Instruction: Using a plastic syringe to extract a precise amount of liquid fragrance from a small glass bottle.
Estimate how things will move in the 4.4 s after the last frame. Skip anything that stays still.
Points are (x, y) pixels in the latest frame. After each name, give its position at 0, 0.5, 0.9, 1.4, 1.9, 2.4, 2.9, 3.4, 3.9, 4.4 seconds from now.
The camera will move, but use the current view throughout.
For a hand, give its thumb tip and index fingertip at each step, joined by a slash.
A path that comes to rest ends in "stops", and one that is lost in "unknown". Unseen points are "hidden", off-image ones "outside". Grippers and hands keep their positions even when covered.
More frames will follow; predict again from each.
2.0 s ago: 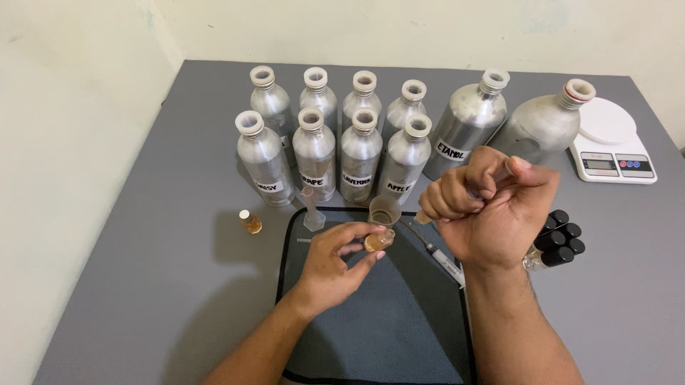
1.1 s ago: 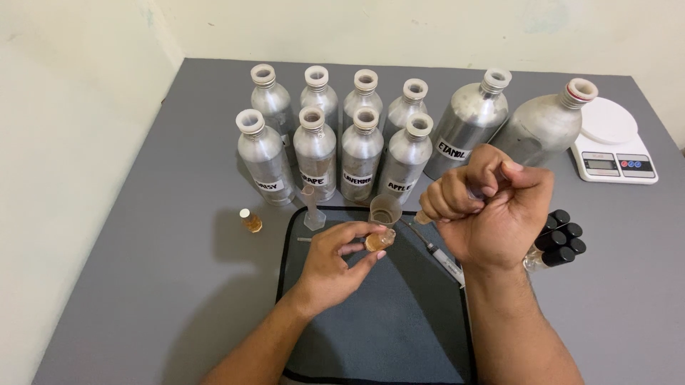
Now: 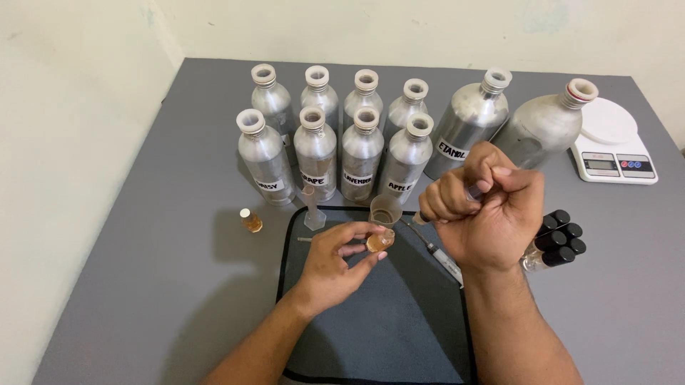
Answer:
small open glass bottle of amber fragrance: (379, 241) (379, 241) (380, 241) (379, 240) (368, 226) (350, 217) (352, 217) (354, 217) stops
clear plastic syringe: (458, 199) (456, 200) (455, 200) (455, 200) (474, 178) (441, 165) (396, 183) (389, 192) (389, 193) (397, 187)
left hand: (384, 255)/(383, 230) (385, 255)/(382, 232) (384, 255)/(380, 230) (385, 256)/(378, 229) (373, 246)/(365, 215) (354, 238)/(344, 203) (358, 233)/(347, 199) (362, 232)/(349, 199) (363, 235)/(352, 201) (366, 237)/(355, 202)
right hand: (493, 176)/(482, 189) (488, 177)/(480, 190) (485, 183)/(479, 190) (485, 181)/(478, 190) (522, 175)/(508, 161) (465, 154)/(451, 116) (408, 171)/(383, 161) (399, 177)/(378, 182) (396, 177)/(380, 189) (407, 170)/(387, 184)

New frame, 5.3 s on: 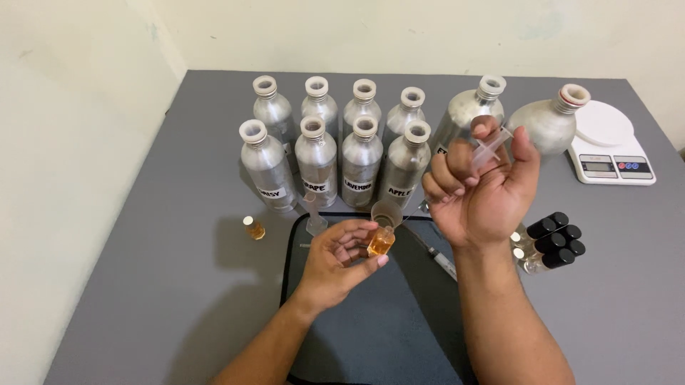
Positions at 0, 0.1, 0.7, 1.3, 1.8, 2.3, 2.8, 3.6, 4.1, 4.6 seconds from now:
small open glass bottle of amber fragrance: (381, 241) (382, 241) (382, 242) (382, 242) (381, 242) (370, 231) (368, 230) (372, 234) stops
clear plastic syringe: (466, 168) (465, 170) (452, 183) (448, 185) (447, 185) (455, 177) (441, 175) (440, 177) (406, 180) (390, 191)
left hand: (385, 262)/(376, 225) (387, 261)/(378, 226) (386, 262)/(379, 230) (386, 262)/(379, 229) (386, 264)/(378, 229) (377, 249)/(366, 217) (377, 248)/(362, 214) (379, 251)/(367, 219) stops
right hand: (525, 139)/(480, 131) (521, 141)/(480, 138) (497, 148)/(461, 153) (487, 153)/(458, 156) (486, 156)/(459, 156) (496, 163)/(462, 158) (483, 165)/(459, 150) (468, 170)/(454, 159) (425, 168)/(399, 162) (402, 175)/(372, 167)

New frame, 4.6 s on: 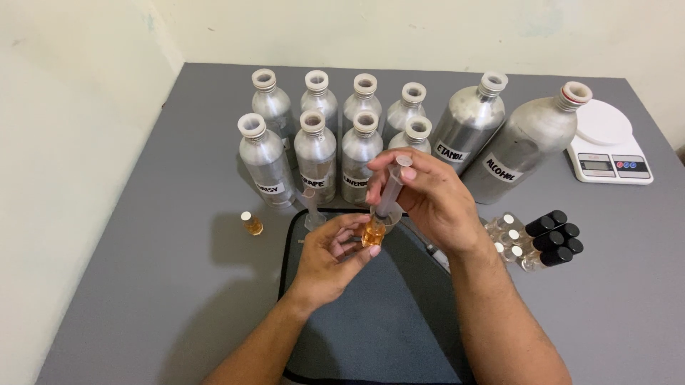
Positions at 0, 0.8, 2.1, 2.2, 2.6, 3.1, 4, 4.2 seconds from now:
small open glass bottle of amber fragrance: (374, 233) (380, 245) (383, 246) (383, 245) (383, 245) (381, 247) (381, 241) (378, 239)
clear plastic syringe: (392, 189) (395, 197) (405, 189) (405, 188) (405, 188) (402, 190) (410, 183) (401, 183)
left hand: (377, 251)/(368, 219) (382, 266)/(382, 233) (385, 264)/(383, 231) (385, 263)/(382, 229) (384, 264)/(383, 230) (388, 267)/(381, 230) (389, 259)/(382, 227) (387, 256)/(378, 222)
right hand: (404, 173)/(373, 164) (407, 179)/(379, 178) (419, 156)/(403, 164) (420, 154)/(403, 166) (423, 154)/(404, 163) (421, 156)/(397, 160) (430, 152)/(405, 159) (418, 154)/(396, 146)

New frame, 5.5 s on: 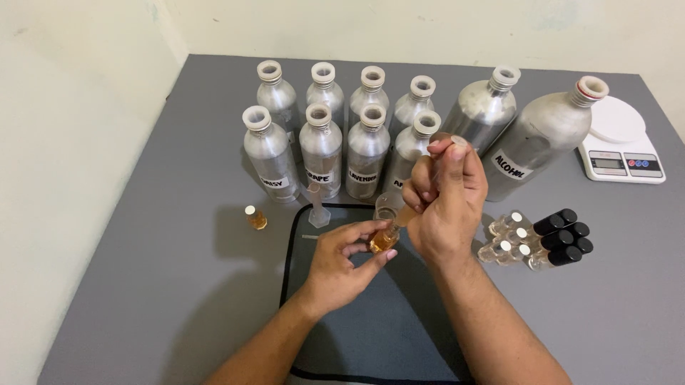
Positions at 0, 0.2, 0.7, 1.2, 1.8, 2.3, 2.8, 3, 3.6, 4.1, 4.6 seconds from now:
clear plastic syringe: (429, 182) (434, 182) (439, 183) (440, 178) (445, 179) (430, 168) (449, 181) (450, 183) (468, 185) (476, 185) (477, 188)
left hand: (394, 255)/(386, 220) (394, 253)/(389, 220) (393, 252)/(390, 221) (392, 251)/(388, 220) (393, 253)/(389, 220) (386, 246)/(379, 212) stops
right hand: (460, 148)/(433, 156) (469, 149)/(443, 154) (477, 149)/(448, 153) (477, 144)/(454, 137) (490, 144)/(458, 137) (462, 142)/(446, 113) (527, 146)/(449, 195) (525, 148)/(456, 194) (536, 152)/(481, 194) (542, 154)/(491, 194) (546, 159)/(501, 196)

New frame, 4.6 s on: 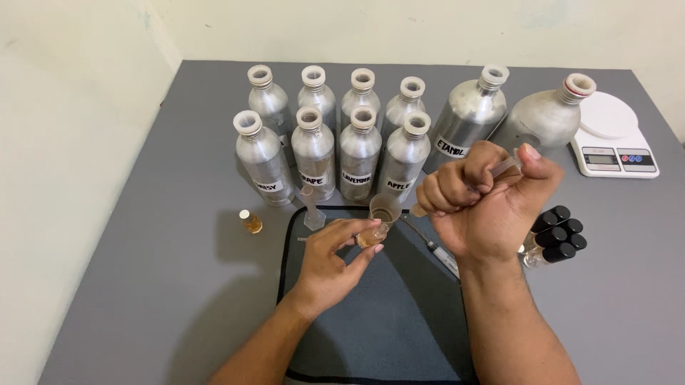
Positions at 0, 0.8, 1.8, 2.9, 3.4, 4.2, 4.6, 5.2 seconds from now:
clear plastic syringe: (467, 185) (473, 185) (470, 185) (461, 189) (457, 194) (457, 196) (451, 199) (443, 198)
right hand: (532, 154)/(490, 192) (526, 153)/(496, 190) (520, 157)/(498, 189) (501, 164)/(486, 188) (492, 168)/(484, 185) (494, 169)/(482, 184) (489, 181)/(470, 185) (473, 183)/(461, 183)

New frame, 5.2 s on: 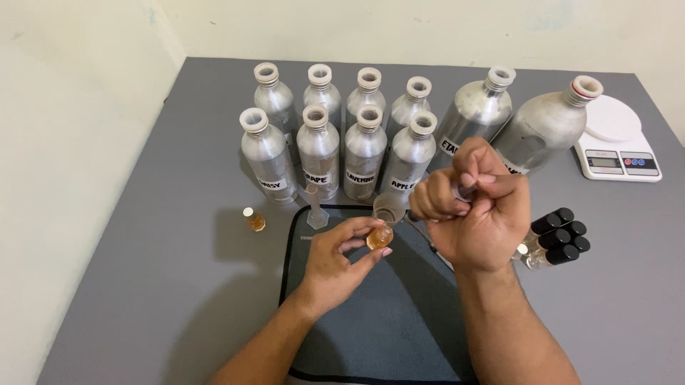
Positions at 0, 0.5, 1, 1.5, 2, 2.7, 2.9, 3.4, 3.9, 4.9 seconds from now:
clear plastic syringe: (449, 199) (402, 192) (393, 192) (397, 193) (408, 183) (410, 187) stops
left hand: (388, 253)/(382, 224) (383, 248)/(375, 221) (382, 255)/(372, 221) (384, 263)/(377, 226) (388, 264)/(384, 224) stops
right hand: (480, 185)/(468, 185) (414, 196)/(407, 168) (405, 173)/(372, 171) (412, 173)/(384, 172) (423, 150)/(404, 163) (433, 152)/(414, 158) (436, 152)/(416, 161) (437, 151)/(412, 156) stops

